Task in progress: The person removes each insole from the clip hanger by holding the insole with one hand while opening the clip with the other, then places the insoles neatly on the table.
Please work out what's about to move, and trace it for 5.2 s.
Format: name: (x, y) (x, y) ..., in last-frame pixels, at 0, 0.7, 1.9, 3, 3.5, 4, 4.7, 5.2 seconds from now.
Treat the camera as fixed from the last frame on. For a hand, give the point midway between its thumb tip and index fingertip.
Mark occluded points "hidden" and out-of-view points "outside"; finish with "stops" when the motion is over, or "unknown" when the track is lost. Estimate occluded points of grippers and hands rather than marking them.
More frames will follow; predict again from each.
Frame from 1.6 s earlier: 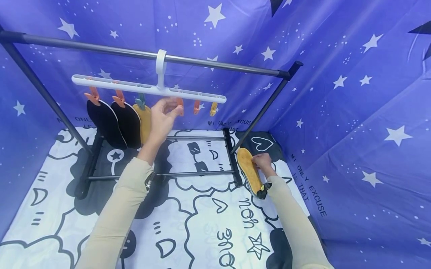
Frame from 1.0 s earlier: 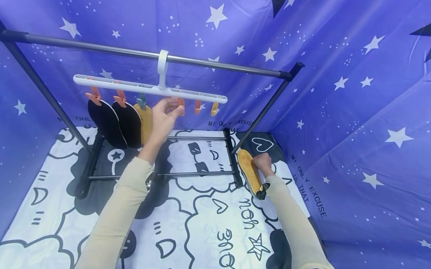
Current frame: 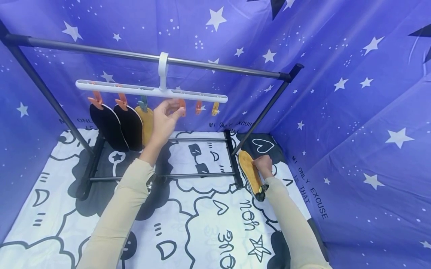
yellow insole: (147, 126) (147, 126) (147, 126) (147, 126) (147, 126) (151, 132) (148, 138) (147, 139)
left hand: (187, 105) (190, 105) (194, 106) (152, 106) (154, 103) stops
right hand: (261, 164) (261, 165) (256, 156) (204, 129) (176, 125) (172, 126) (172, 129) (170, 130)

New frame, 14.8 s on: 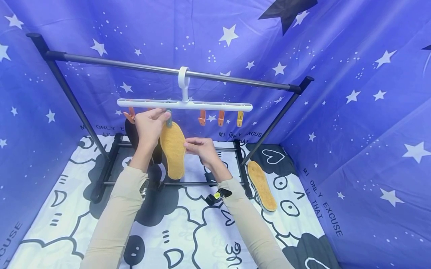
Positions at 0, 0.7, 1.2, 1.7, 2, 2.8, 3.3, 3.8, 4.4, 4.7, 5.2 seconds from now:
yellow insole: (173, 150) (175, 150) (178, 152) (184, 153) (189, 153) (204, 154) (216, 153) (226, 156) (243, 157) (250, 158) (259, 164)
right hand: (190, 143) (191, 144) (195, 145) (201, 146) (205, 148) (221, 149) (231, 148) (242, 152) (259, 152) (265, 153) (275, 156)

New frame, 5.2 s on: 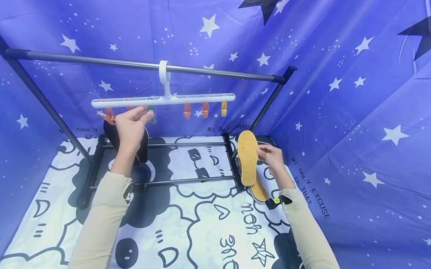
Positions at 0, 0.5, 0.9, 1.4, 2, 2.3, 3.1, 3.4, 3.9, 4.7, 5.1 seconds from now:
yellow insole: (248, 157) (253, 161) (257, 164) (258, 167) (257, 171) (256, 172) (255, 172) (254, 174) (253, 174) stops
right hand: (263, 148) (269, 151) (272, 154) (271, 157) (269, 160) (268, 161) (265, 161) (264, 162) stops

